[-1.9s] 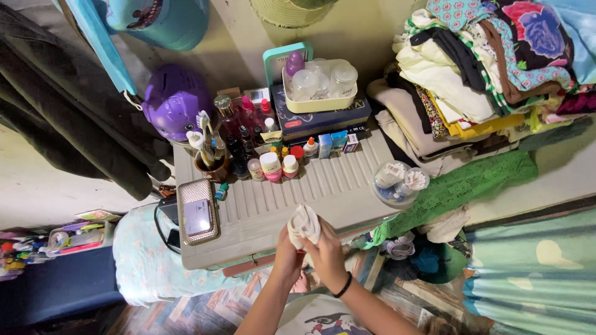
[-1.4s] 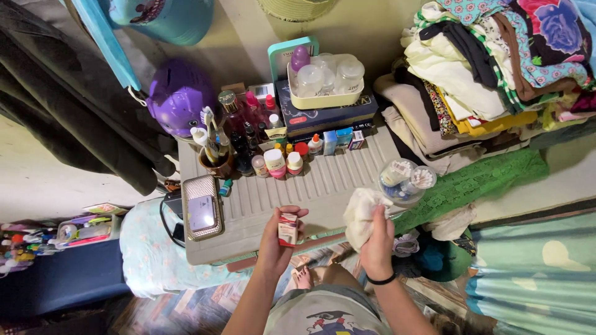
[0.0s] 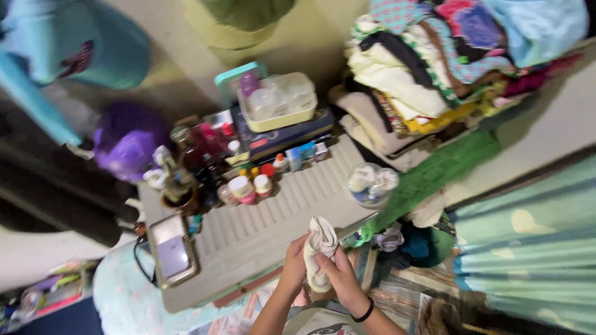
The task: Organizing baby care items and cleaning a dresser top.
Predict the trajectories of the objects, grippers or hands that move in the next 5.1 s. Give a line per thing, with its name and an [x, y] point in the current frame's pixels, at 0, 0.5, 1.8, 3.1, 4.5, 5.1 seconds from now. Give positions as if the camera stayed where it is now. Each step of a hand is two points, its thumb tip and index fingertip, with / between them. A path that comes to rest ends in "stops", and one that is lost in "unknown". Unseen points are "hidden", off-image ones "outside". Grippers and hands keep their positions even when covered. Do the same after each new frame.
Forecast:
white cleaning cloth: [319, 249] [346, 237] [356, 224] [357, 229] [387, 239] [420, 236]
small red and white box: hidden [338, 210] [330, 212] hidden [311, 173] [308, 175]
left hand: [316, 239]/[325, 239] [348, 212]/[346, 196] [338, 211]/[339, 208] [347, 240]/[350, 239] [321, 181]/[317, 165] [347, 192]/[345, 189]
right hand: [320, 254]/[316, 239] [362, 223]/[344, 214] [352, 217]/[345, 202] [359, 214]/[353, 200] [388, 222]/[382, 224] [440, 225]/[440, 212]

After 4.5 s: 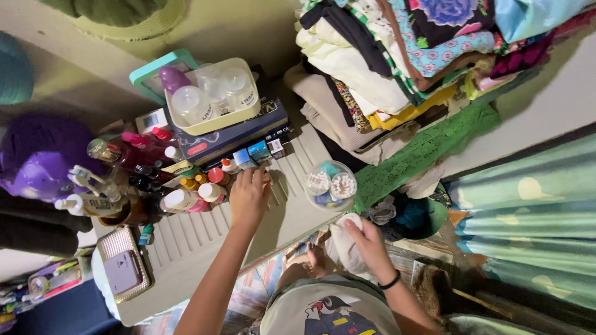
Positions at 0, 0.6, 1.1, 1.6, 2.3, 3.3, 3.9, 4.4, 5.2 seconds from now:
white cleaning cloth: [346, 242] [384, 235] [339, 179] [324, 183] [329, 197] [312, 161] [340, 198] [327, 181] [326, 198]
clear round tub of cotton swabs: [331, 185] [325, 188] [277, 212] [257, 221] [257, 220] [255, 207] stops
left hand: [268, 187]/[261, 170] [302, 193]/[302, 189] [255, 220]/[257, 213] [236, 235]/[237, 229] [237, 234]/[239, 228] [236, 224]/[238, 217] [239, 221]/[241, 214] [237, 222]/[240, 216] [207, 223]/[207, 214]
right hand: [347, 224]/[343, 225] [405, 223]/[407, 207] [345, 160]/[359, 142] [322, 188]/[313, 175] [326, 185]/[320, 184] [286, 111]/[284, 105] [350, 196]/[340, 193] [319, 189]/[301, 175] [318, 177]/[315, 176]

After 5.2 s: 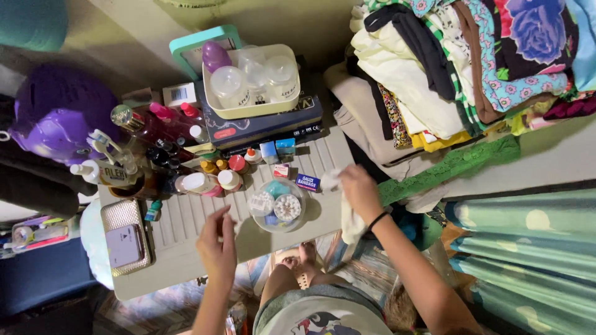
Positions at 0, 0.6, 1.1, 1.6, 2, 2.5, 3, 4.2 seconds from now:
white cleaning cloth: [346, 207] [348, 200] [342, 211] [342, 183] [374, 242] [383, 222] [362, 242] [342, 84]
clear round tub of cotton swabs: [277, 205] [277, 205] [277, 205] [277, 205] [277, 205] [277, 205] [277, 205] [302, 201]
blue gauze bandage box: [308, 182] [293, 172] [320, 163] [309, 163] [301, 163] stops
left hand: [227, 217]/[227, 207] [317, 188]/[318, 178] [313, 163]/[315, 149] [307, 168]/[313, 158] [353, 239]/[357, 219] [386, 256]/[373, 218] [365, 236]/[362, 217] [306, 193]/[308, 171]
right hand: [342, 183]/[338, 181] [342, 169]/[334, 161] [338, 209]/[329, 199] [339, 179]/[338, 157] [392, 238]/[384, 231] [402, 221]/[395, 202] [361, 245]/[370, 220] [331, 92]/[325, 78]

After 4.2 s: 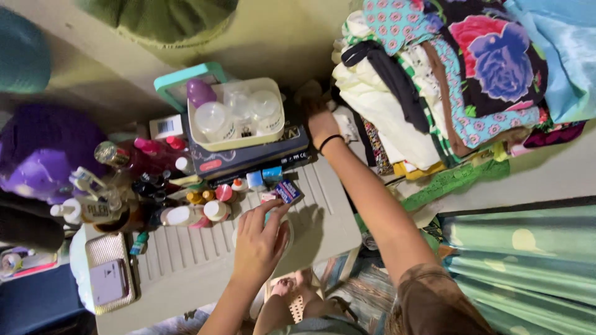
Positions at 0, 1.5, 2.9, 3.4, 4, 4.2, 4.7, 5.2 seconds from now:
white cleaning cloth: [326, 110] [315, 208] [310, 238] [323, 216] [326, 205] [326, 208] [325, 205] [324, 203]
clear round tub of cotton swabs: [281, 234] [259, 235] [241, 235] [263, 225] stops
cream tray of baby bottles: [236, 114] [236, 114] [236, 114] [236, 114] [231, 111] [232, 113] [206, 141] [126, 273]
left hand: [284, 227]/[285, 206] [248, 256]/[227, 241] [229, 260]/[215, 244] [227, 251]/[221, 236] [200, 134]/[199, 127] [200, 135]/[203, 130] [168, 173]/[181, 167] [96, 323]/[112, 305]
right hand: [316, 118]/[309, 104] [309, 220]/[317, 192] [314, 261]/[309, 250] [319, 229]/[321, 212] [325, 198]/[333, 190] [324, 199]/[333, 191] [324, 198]/[332, 190] [322, 194]/[333, 186]

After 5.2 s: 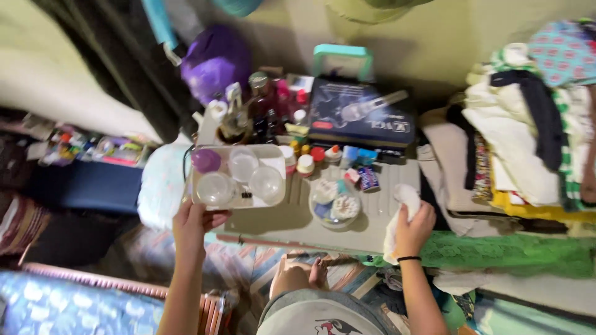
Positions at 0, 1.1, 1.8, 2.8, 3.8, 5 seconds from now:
white cleaning cloth: [400, 214] [414, 189] [358, 89] [411, 84] [418, 93] [398, 88]
cream tray of baby bottles: [238, 177] [267, 192] stops
teal picture frame: [342, 63] [342, 63] [362, 57] [356, 47] [350, 47] [370, 37]
left hand: [201, 201]/[213, 196] [266, 140]/[265, 124] [338, 58]/[344, 50] [325, 48]/[334, 38] [330, 46]/[339, 29] [349, 31]/outside
right hand: [403, 206]/[417, 204] [418, 184]/[429, 180] [354, 105]/[355, 95] [403, 102]/[402, 93] [407, 116]/[407, 109] [387, 109]/[395, 92]

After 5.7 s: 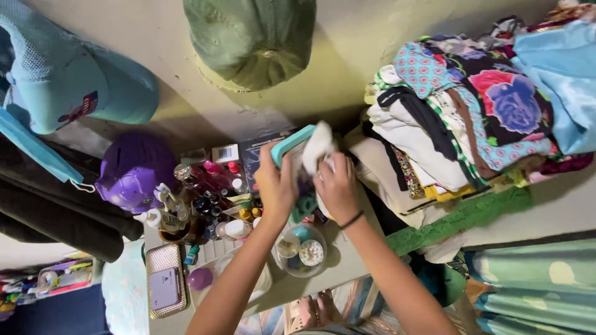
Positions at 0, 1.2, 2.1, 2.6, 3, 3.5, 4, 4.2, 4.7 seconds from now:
white cleaning cloth: [318, 151] [344, 181] [353, 190] [370, 177] [370, 185] [370, 198] [371, 214] [373, 183] [373, 178]
teal picture frame: [296, 166] [336, 189] [330, 194] [340, 209] [364, 221] [370, 221] [360, 220] [353, 227] [350, 229]
left hand: [287, 154]/[280, 145] [324, 185]/[324, 166] [320, 187]/[318, 179] [323, 191]/[323, 181] [347, 189]/[349, 172] [343, 188]/[344, 186] [338, 185]/[342, 172] [339, 190]/[343, 180] [327, 195]/[331, 184]
right hand: [321, 173]/[325, 161] [338, 198]/[343, 185] [344, 218]/[350, 210] [370, 177]/[378, 167] [365, 196]/[359, 184] [395, 198]/[384, 188] [352, 227]/[401, 196] [364, 187]/[386, 176] [368, 187]/[380, 175]

